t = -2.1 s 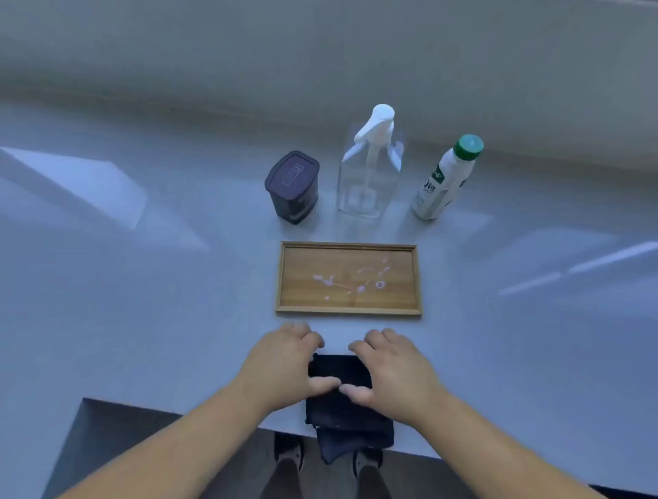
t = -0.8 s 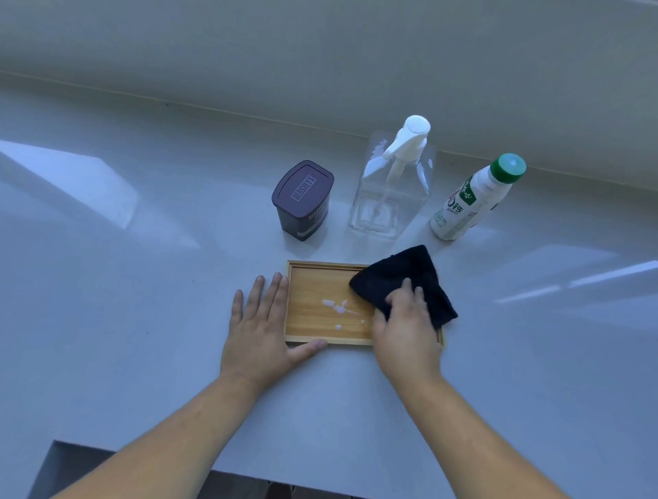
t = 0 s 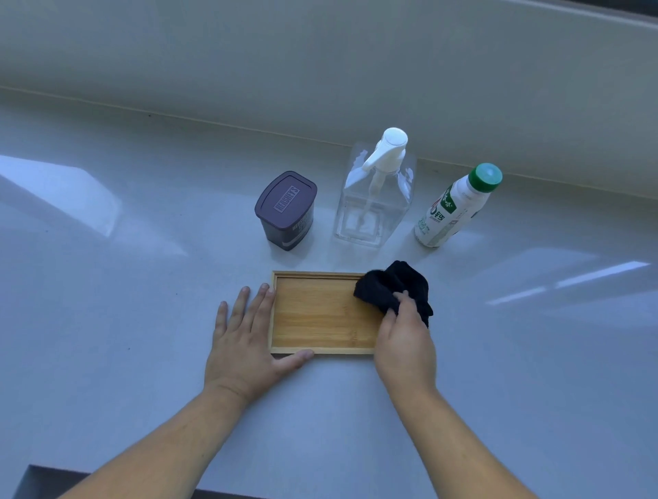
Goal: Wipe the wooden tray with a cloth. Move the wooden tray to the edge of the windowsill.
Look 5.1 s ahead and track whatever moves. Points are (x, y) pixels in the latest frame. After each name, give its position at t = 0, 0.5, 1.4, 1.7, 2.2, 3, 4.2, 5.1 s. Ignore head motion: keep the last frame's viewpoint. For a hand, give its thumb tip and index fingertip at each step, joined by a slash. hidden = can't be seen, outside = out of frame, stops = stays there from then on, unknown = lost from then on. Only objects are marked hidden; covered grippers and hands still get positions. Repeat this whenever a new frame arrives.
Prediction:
dark navy cloth: (397, 289) (296, 284) (290, 308) (394, 299) (297, 292) (333, 419) (333, 402) (333, 402)
wooden tray: (347, 314) (347, 314) (347, 314) (347, 314) (347, 314) (347, 314) (425, 316) (554, 270)
left hand: (309, 347)/(267, 287) (294, 342)/(269, 295) (286, 337)/(274, 287) (308, 345)/(268, 288) (290, 339)/(268, 290) (295, 335)/(266, 286) (350, 310)/(369, 311) (520, 273)/(537, 266)
right hand: (393, 312)/(396, 292) (290, 317)/(289, 302) (289, 340)/(283, 331) (393, 334)/(392, 320) (287, 330)/(285, 312) outside/(330, 469) (528, 327)/(502, 335) outside/(639, 263)

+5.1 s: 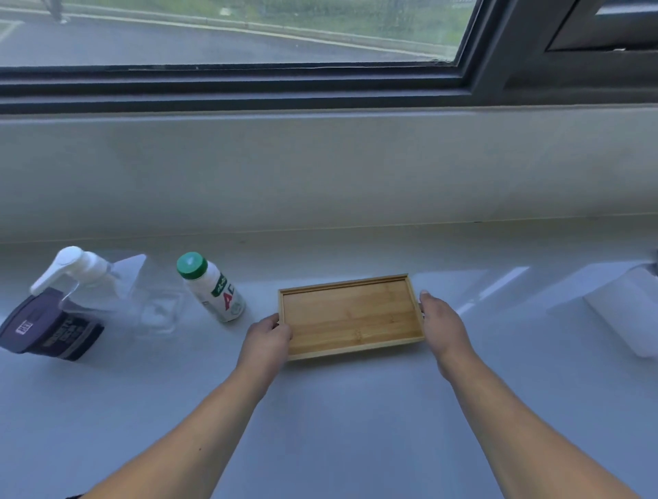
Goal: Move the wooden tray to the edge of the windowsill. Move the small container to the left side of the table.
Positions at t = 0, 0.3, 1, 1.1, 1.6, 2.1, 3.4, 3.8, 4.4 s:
wooden tray: (351, 317) (351, 280) (348, 252) stops
small dark purple container: (51, 327) (51, 327) (51, 327) (51, 327) (51, 327) (51, 327) outside outside hidden
left hand: (284, 337)/(303, 325) (295, 285)/(287, 276) (295, 253)/(288, 248) (294, 251)/(287, 247) (297, 246)/(289, 249) (276, 333)/(278, 334) outside outside unknown
right hand: (426, 292)/(415, 295) (419, 258)/(410, 267) (408, 229)/(402, 244) (407, 228)/(401, 245) (400, 229)/(397, 243) (342, 320)/(343, 305) (19, 341)/(4, 351) outside outside

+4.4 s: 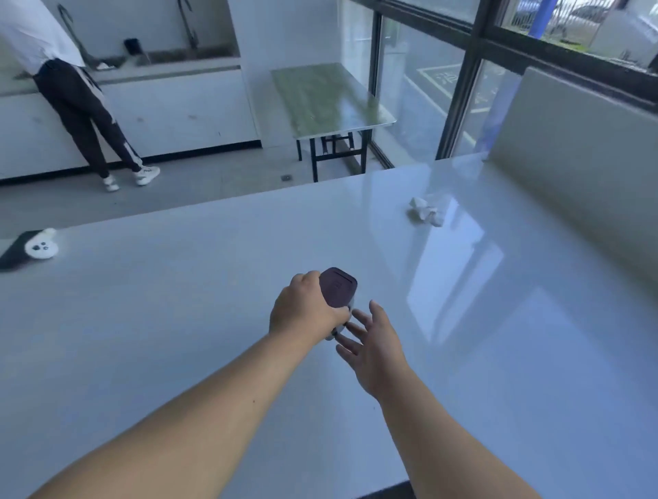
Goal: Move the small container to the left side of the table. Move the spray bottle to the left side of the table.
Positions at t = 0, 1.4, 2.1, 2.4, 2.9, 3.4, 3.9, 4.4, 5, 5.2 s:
small dark purple container: (337, 292) (213, 324) stops
clear pump bottle: outside outside outside outside outside outside (353, 258) (275, 266) (272, 279) (273, 279)
left hand: (345, 308)/(327, 291) (376, 317)/(372, 318) outside outside outside outside (374, 279)/(332, 228) (289, 282)/(248, 245) (285, 297)/(246, 258) (287, 296)/(246, 256)
right hand: (367, 303)/(349, 310) (408, 345)/(396, 343) outside outside outside outside (386, 284)/(368, 290) (302, 282)/(293, 293) (299, 294)/(290, 305) (305, 297)/(296, 312)

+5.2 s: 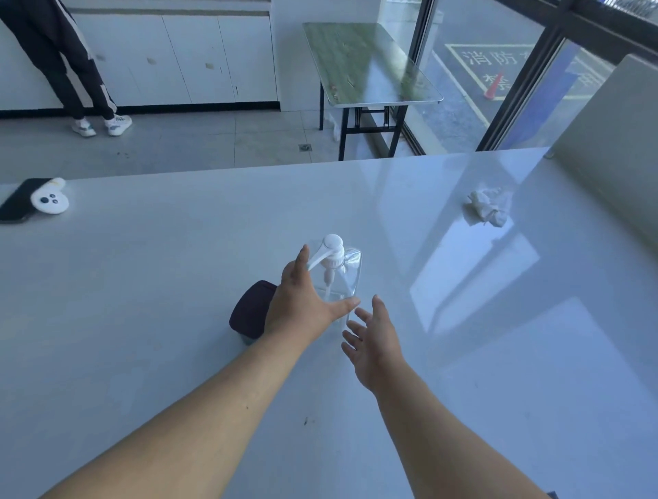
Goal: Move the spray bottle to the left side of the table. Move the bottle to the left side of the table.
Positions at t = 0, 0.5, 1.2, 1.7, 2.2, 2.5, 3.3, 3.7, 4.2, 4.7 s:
clear pump bottle: (335, 274) (321, 281) stops
white bottle with green cap: outside outside outside outside outside outside outside (505, 286) (409, 296) (403, 300)
left hand: (359, 299)/(306, 244) (334, 313)/(292, 280) outside unknown
right hand: (372, 298)/(353, 311) (408, 317)/(385, 323) outside unknown

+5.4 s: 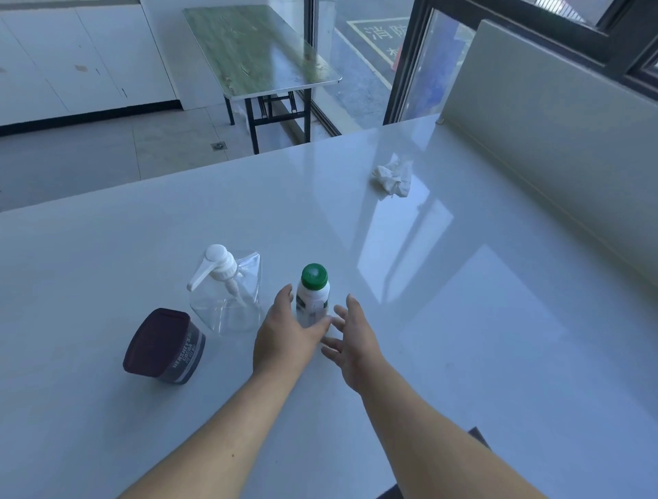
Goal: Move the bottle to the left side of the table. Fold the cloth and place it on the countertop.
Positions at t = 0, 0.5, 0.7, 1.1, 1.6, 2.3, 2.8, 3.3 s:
left hand: (329, 314)/(290, 285) (423, 370)/(404, 349) (545, 434)/(520, 390) outside outside outside outside outside
right hand: (347, 299)/(333, 308) (453, 359)/(453, 340) (576, 436)/(587, 402) outside outside outside outside outside

